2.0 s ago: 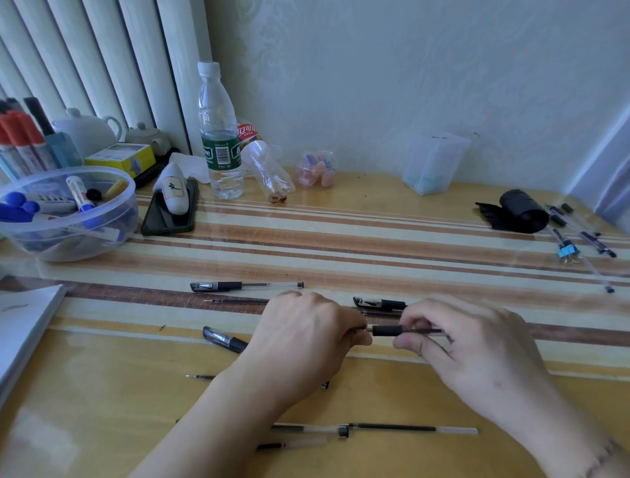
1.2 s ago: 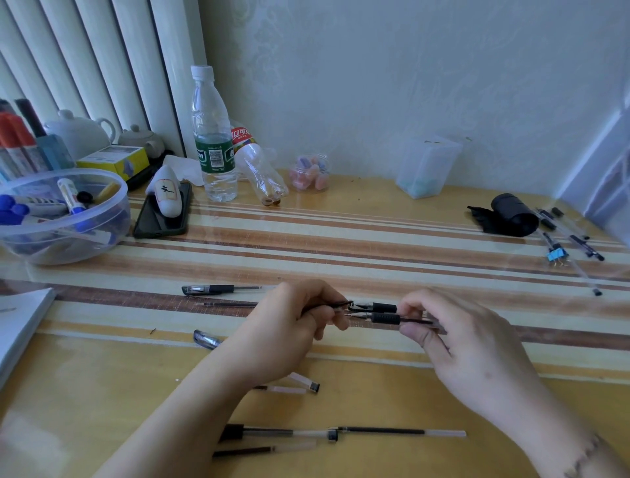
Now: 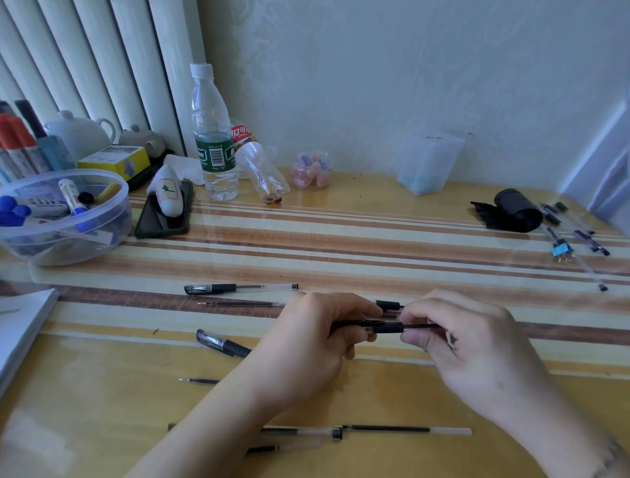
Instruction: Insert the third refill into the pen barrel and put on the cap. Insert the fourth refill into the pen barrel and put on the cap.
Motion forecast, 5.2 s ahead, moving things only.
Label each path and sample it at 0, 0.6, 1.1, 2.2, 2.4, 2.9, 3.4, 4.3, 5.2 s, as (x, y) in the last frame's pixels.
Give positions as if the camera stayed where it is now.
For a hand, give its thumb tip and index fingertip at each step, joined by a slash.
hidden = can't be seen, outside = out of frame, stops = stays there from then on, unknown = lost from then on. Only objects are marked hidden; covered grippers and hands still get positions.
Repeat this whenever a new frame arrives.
clear pen barrel with black grip and label: (408, 326) (398, 368) (402, 361) stops
black and clear pen cap: (352, 324) (361, 362) (353, 362) stops
black ink refill: (407, 429) (407, 429) (388, 380) hidden hidden hidden hidden (285, 335) (285, 335)
clear pen barrel with black grip: (248, 287) (248, 287) (257, 287) (245, 274) (255, 274) (256, 270) (242, 271) (294, 251) (294, 267)
black and clear pen cap: (198, 289) (198, 289) hidden hidden (235, 277) hidden hidden hidden hidden
black ink refill: hidden hidden hidden hidden hidden hidden hidden (257, 245) (270, 272)
left hand: (357, 324)/(382, 309) (376, 349)/(377, 344) (236, 272)/(242, 261) (256, 272)/(244, 290) (253, 277)/(251, 282) (239, 260)/(218, 292) (236, 257)/(216, 294) (221, 287)/(223, 282) (212, 295)/(215, 285)
right hand: (401, 335)/(404, 327) (404, 441)/(408, 382) (388, 378)/(405, 366) (276, 282)/(269, 284) (279, 280)/(278, 283) (268, 278)/(279, 276) (268, 273)/(275, 281) (289, 273)/(293, 264) (309, 278)/(298, 276)

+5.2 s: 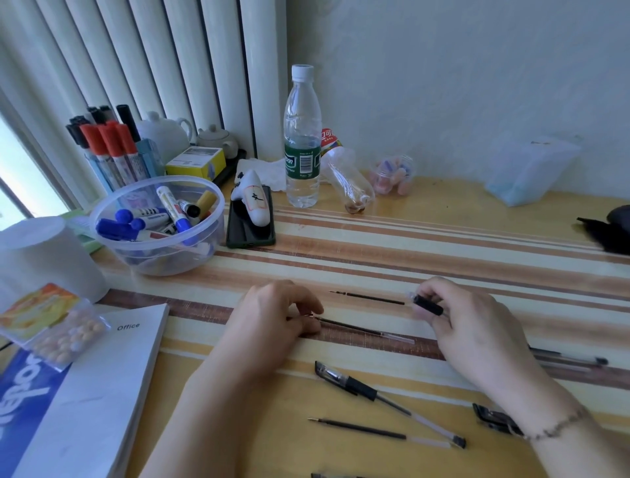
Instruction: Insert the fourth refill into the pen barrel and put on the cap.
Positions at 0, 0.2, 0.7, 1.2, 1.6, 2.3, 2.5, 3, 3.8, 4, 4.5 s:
clear pen barrel with black grip: (429, 306) (428, 314) (427, 322) (422, 326) (429, 319) (440, 282) (446, 295) (442, 302) (438, 308) (434, 309) (397, 326)
black ink refill: (379, 299) (377, 309) (376, 317) (374, 320) (373, 311) (371, 298) (369, 292) (373, 297) (374, 301) (369, 304) hidden
left hand: (321, 321)/(325, 311) (317, 326)/(326, 315) (308, 325)/(315, 312) (335, 321)/(338, 313) (326, 311)/(332, 305) (316, 299)/(328, 299) (316, 294)/(328, 294) (318, 298)/(332, 300) (320, 292)/(333, 294) (315, 299)/(327, 297) (381, 336)/(388, 310)
right hand: (424, 309)/(415, 307) (432, 321)/(418, 315) (433, 349)/(415, 332) (422, 348)/(408, 331) (421, 333)/(412, 320) (449, 280)/(430, 281) (434, 292)/(423, 286) (433, 303)/(411, 292) (428, 315)/(409, 303) (420, 312)/(404, 301) (404, 324)/(395, 319)

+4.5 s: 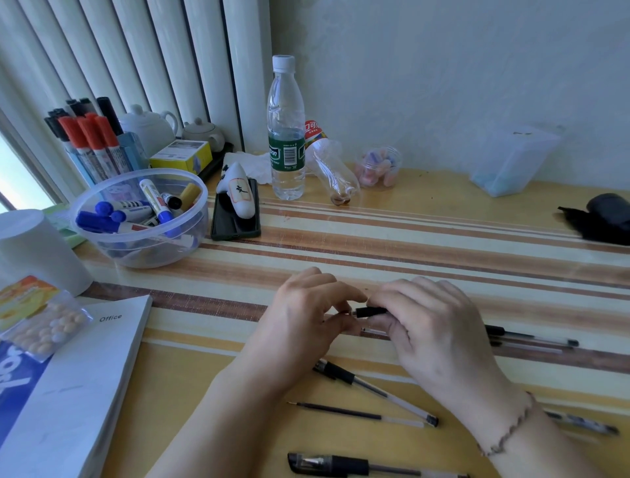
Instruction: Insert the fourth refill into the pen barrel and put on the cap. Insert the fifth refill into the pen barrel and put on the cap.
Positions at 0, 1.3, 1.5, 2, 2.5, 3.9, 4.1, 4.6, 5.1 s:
clear pen barrel with black grip: (374, 311) (377, 317) (378, 308) (393, 292) (390, 294) (346, 288) (369, 290) stops
black and clear pen cap: hidden hidden hidden (323, 282) (337, 293) (316, 274) (325, 276) stops
clear pen barrel with black grip: (524, 336) (524, 336) (524, 336) (524, 336) (524, 336) (524, 336) (519, 335) (508, 331) (528, 339)
left hand: (358, 322)/(365, 297) (354, 315)/(351, 324) (355, 304)/(359, 298) (310, 286)/(335, 264) (328, 296)/(355, 281) (288, 281)/(294, 262) (292, 281)/(297, 267) (336, 293)/(338, 269) (448, 330)/(452, 330)
right hand: (381, 310)/(372, 305) (374, 317)/(387, 327) (381, 308)/(386, 323) (408, 293)/(397, 283) (398, 301)/(389, 290) (356, 286)/(346, 285) (402, 280)/(390, 268) (498, 334)/(499, 333) (478, 333)/(454, 324)

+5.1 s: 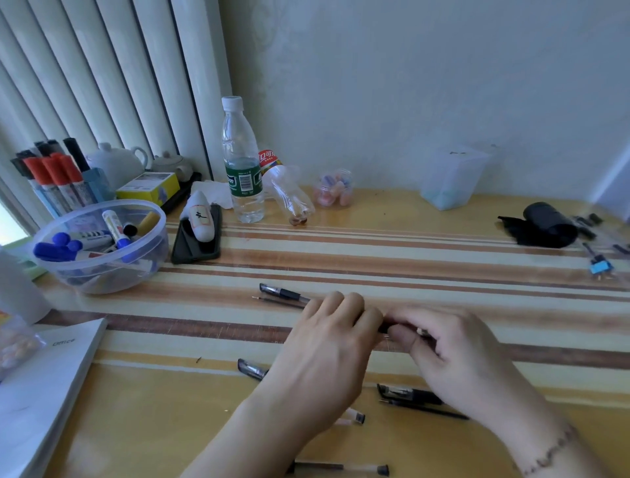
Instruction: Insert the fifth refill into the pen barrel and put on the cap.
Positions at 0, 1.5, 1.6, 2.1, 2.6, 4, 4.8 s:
clear pen barrel with black grip: (404, 328) (361, 322) (360, 318) (359, 319) (424, 306) (460, 332) (455, 325)
black and clear pen cap: hidden (303, 312) (302, 309) (300, 310) hidden (302, 311) (314, 322)
black ink refill: hidden hidden hidden hidden (337, 298) (412, 318) (417, 346)
black ink refill: (385, 335) (385, 335) (385, 335) (385, 335) (385, 335) (420, 335) (415, 322)
left hand: (369, 331)/(375, 331) (334, 296)/(297, 332) (331, 293)/(295, 330) (329, 291)/(296, 331) (298, 282)/(292, 312) (342, 321)/(336, 322) (358, 339)/(347, 334)
right hand: (389, 330)/(373, 324) (380, 323)/(369, 331) (381, 315)/(373, 324) (374, 317)/(371, 324) (441, 321)/(428, 315) (440, 338)/(435, 333) (447, 329)/(438, 332)

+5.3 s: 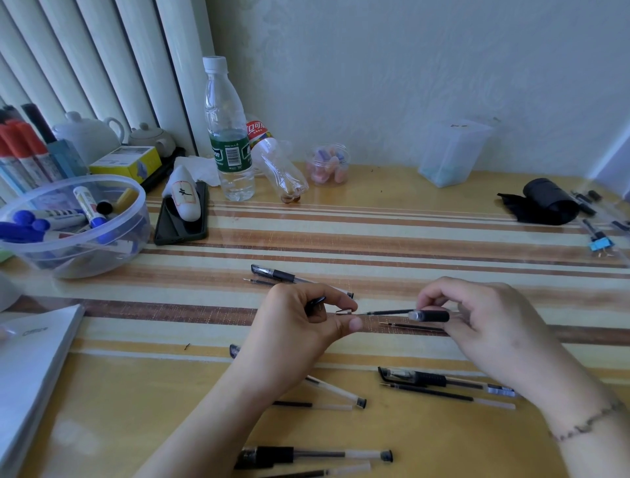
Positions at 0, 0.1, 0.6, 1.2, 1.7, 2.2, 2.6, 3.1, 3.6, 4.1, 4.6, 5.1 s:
clear pen barrel with black grip: (443, 315) (441, 317) (423, 329) (455, 284) (456, 283) (402, 318) (394, 322) (390, 325) (380, 334) (404, 300) (391, 315) (391, 318)
black and clear pen cap: (314, 305) (315, 306) (315, 311) (282, 285) (285, 286) (330, 322) (327, 319) (327, 319) (334, 342) (336, 302) (353, 316) (359, 317)
black ink refill: (394, 312) (392, 313) (381, 318) (364, 283) (366, 286) hidden hidden hidden hidden hidden hidden hidden
left hand: (364, 319)/(354, 310) (367, 319)/(358, 312) (360, 314)/(353, 320) (328, 285)/(325, 292) (327, 288)/(324, 297) (370, 327)/(361, 321) (369, 326)/(358, 320) (367, 330)/(352, 326) (355, 339)/(356, 346) (329, 309)/(352, 294) (360, 317)/(367, 316) (358, 314)/(365, 315)
right hand: (435, 319)/(419, 321) (430, 321)/(415, 320) (394, 334)/(397, 326) (447, 290)/(437, 281) (448, 290)/(435, 279) (390, 334)/(378, 307) (383, 328)/(371, 292) (390, 317)/(372, 293) (386, 328)/(390, 343) (408, 312)/(399, 298) (396, 320)/(386, 311) (397, 323)/(385, 317)

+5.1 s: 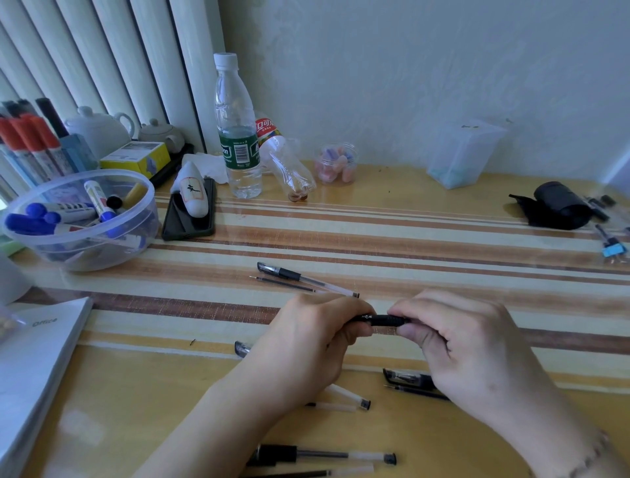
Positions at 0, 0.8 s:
clear pen barrel with black grip: (398, 320) (443, 317)
black and clear pen cap: (365, 318) (408, 311)
left hand: (365, 316)/(372, 316) (329, 299)/(341, 281)
right hand: (404, 325)/(391, 319) (439, 318)/(436, 307)

